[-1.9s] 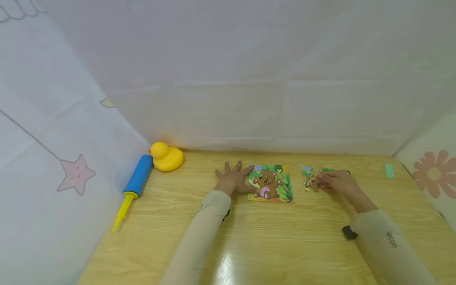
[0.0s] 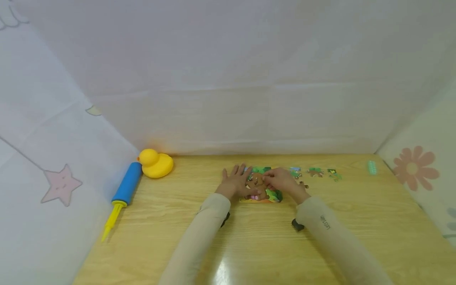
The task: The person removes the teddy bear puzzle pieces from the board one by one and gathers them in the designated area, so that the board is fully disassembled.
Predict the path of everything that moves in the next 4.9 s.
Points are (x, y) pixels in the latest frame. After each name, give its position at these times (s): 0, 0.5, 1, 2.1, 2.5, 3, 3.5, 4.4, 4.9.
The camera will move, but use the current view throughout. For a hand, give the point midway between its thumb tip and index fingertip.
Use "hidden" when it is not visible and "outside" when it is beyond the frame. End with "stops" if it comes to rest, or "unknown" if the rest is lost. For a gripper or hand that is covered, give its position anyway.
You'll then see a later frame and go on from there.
brown bear-face puzzle piece: (259, 183) (259, 183) (259, 183) (258, 181) (259, 180) (282, 177) (309, 180) (320, 185) (321, 188)
right hand: (257, 179) (257, 179) (257, 179) (256, 178) (259, 178) (281, 174) (307, 176) (317, 181) (322, 178)

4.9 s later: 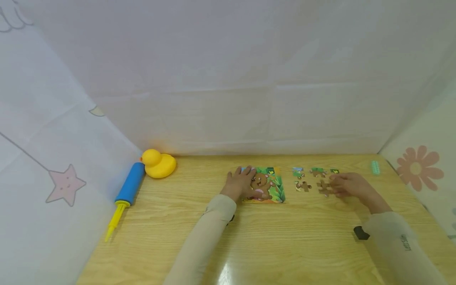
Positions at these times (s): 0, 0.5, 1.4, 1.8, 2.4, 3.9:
bear-paw and leaves puzzle piece: (276, 182) (276, 182) (276, 182) (276, 182) (275, 181) (300, 175)

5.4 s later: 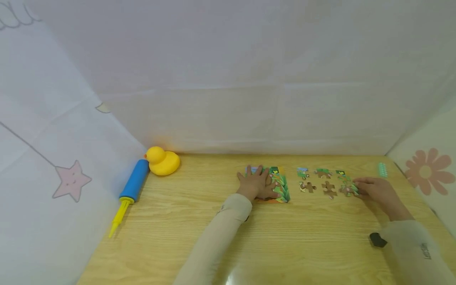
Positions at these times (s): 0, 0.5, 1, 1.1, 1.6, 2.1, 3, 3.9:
right hand: (350, 181) (354, 180) (356, 179) (355, 178) (327, 168) (298, 166) (255, 181) (254, 190)

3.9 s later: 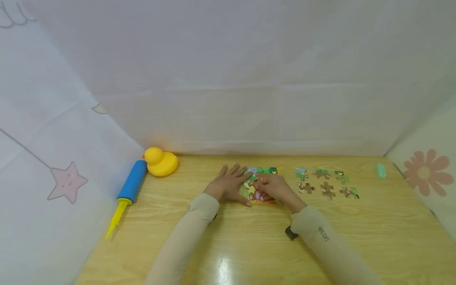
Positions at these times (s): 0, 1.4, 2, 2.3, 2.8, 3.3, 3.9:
yellow and brown bear-foot puzzle piece: (253, 193) (262, 189) (296, 195) (306, 199) (310, 204) stops
right hand: (253, 191) (261, 183) (293, 188) (304, 192) (308, 198) (311, 193) (299, 183)

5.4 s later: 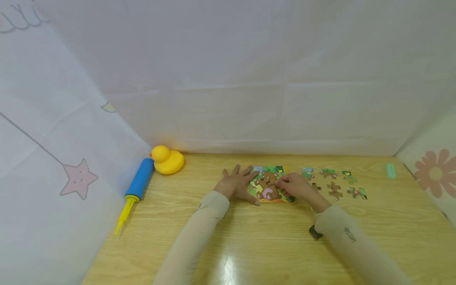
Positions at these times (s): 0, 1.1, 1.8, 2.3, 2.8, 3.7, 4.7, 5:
pink and brown bear-belly puzzle piece: (271, 194) (272, 192) (273, 190) (287, 188) (309, 187) (337, 202) (341, 207) (343, 207)
right hand: (271, 187) (269, 188) (271, 186) (285, 179) (308, 179) (336, 192) (348, 195) (350, 193)

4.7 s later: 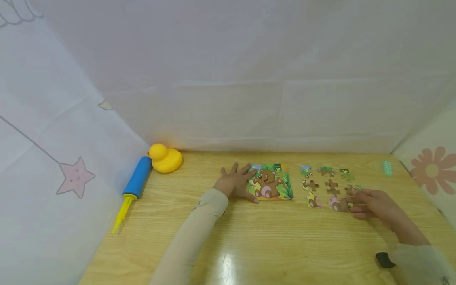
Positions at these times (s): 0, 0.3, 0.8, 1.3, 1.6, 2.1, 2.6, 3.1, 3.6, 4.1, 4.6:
green leafy corner puzzle piece: (285, 192) (285, 192) (285, 192) (285, 192) (285, 192) (285, 192) (285, 191) (285, 190) (287, 190) (316, 187) (348, 195)
right hand: (346, 192) (347, 191) (329, 183) (289, 180) (280, 180) (278, 182) (277, 183) (277, 183) (284, 180) (313, 177) (343, 186)

